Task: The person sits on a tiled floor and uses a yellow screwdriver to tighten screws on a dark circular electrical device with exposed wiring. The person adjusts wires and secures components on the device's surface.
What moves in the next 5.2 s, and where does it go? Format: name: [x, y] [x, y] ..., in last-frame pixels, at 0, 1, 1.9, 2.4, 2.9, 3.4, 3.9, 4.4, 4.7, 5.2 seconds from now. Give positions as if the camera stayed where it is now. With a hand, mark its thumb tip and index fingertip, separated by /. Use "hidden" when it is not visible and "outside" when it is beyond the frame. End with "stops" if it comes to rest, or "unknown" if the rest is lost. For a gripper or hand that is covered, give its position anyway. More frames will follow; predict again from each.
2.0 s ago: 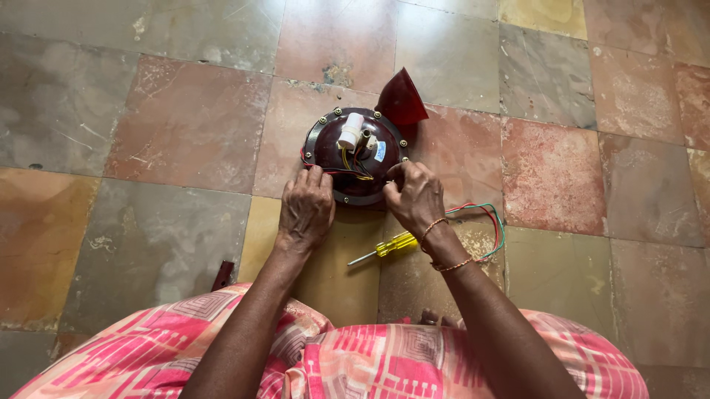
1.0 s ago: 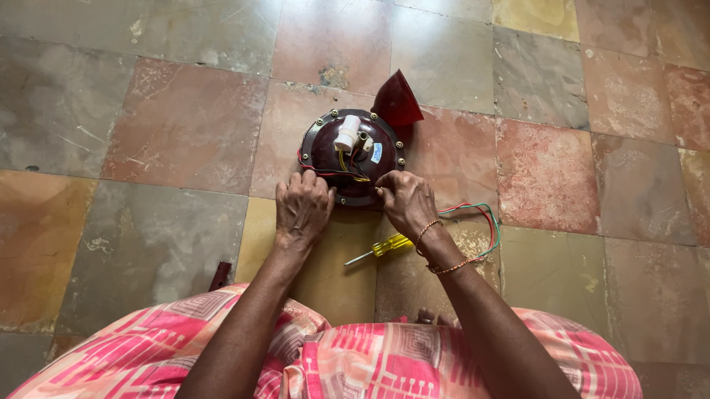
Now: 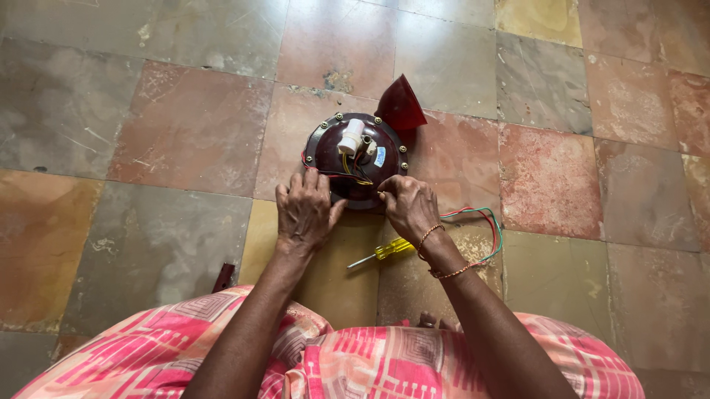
small brass screw: [382, 195] [380, 196] [380, 197] [317, 261] hidden hidden hidden hidden [325, 216] [324, 215]
left hand: [341, 202]/[320, 185] [331, 200]/[323, 188] [338, 201]/[325, 186] [300, 202]/[287, 192] [333, 235]/[333, 242] [315, 221]/[311, 185] [319, 216]/[317, 188] [318, 212]/[319, 190] [316, 218]/[319, 196] [315, 218]/[317, 199]
right hand: [381, 191]/[382, 188] [382, 193]/[381, 189] [380, 194]/[380, 189] [380, 193]/[378, 188] [336, 195]/[333, 190] [329, 193]/[328, 188] [327, 191]/[327, 187] [329, 194]/[329, 191] [329, 194]/[334, 192] [326, 196]/[339, 192]

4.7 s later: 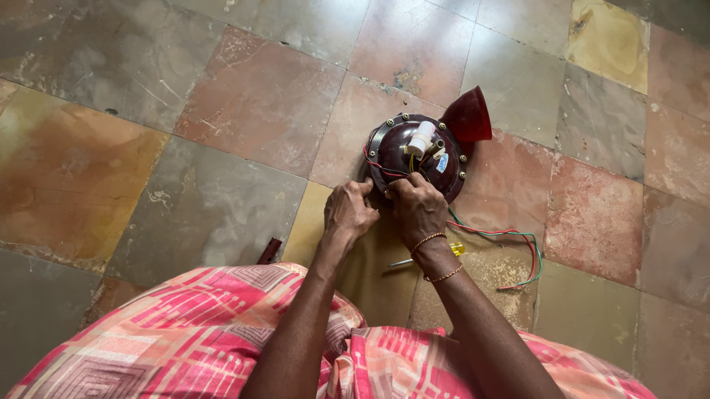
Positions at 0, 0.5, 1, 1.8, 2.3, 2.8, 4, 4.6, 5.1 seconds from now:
yellow-handled screwdriver: [451, 250] [451, 250] [451, 250] [451, 250] [451, 250] [451, 250] [428, 258] [483, 214] [471, 199]
small brass screw: [377, 211] [377, 210] [376, 209] [410, 249] [469, 203] [447, 200] [450, 194] [450, 194] hidden
left hand: [368, 211]/[373, 189] [368, 212]/[370, 193] [368, 206]/[367, 176] [410, 243]/[396, 225] [377, 204]/[367, 185] [370, 207]/[370, 175] [368, 211]/[371, 185] [376, 215]/[381, 195] [378, 216]/[383, 195]
right hand: [388, 190]/[393, 189] [384, 192]/[398, 189] [402, 188]/[403, 176] [410, 249]/[415, 240] [469, 202]/[467, 198] [447, 205]/[448, 196] [460, 237]/[462, 233] [491, 204]/[490, 187] [465, 196]/[462, 179]

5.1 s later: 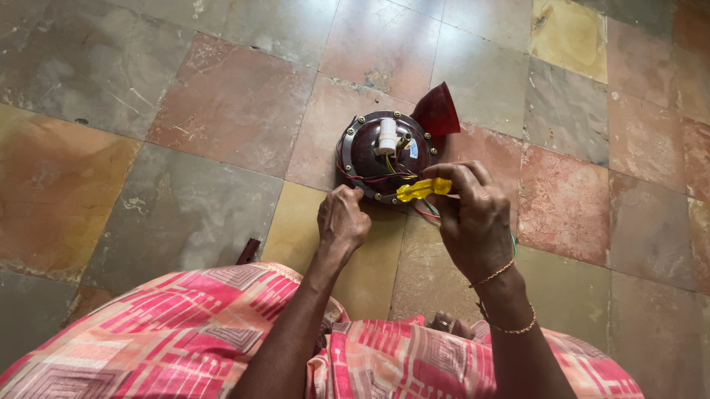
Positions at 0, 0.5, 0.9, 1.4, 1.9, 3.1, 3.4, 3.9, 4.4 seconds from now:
yellow-handled screwdriver: [420, 190] [387, 188] [370, 187] [368, 188] [355, 185] [357, 180] [376, 183] [371, 178] [377, 180]
left hand: [355, 213]/[360, 192] [356, 211]/[360, 195] [358, 210]/[361, 195] [357, 210]/[361, 193] [358, 209]/[362, 195] [353, 206]/[355, 177] stops
right hand: [435, 189]/[431, 171] [427, 190]/[422, 173] [423, 190]/[419, 171] [420, 190]/[415, 171] [403, 189]/[408, 150] [404, 188]/[412, 158] [408, 187]/[422, 176] [417, 179]/[423, 150] [419, 179]/[429, 162]

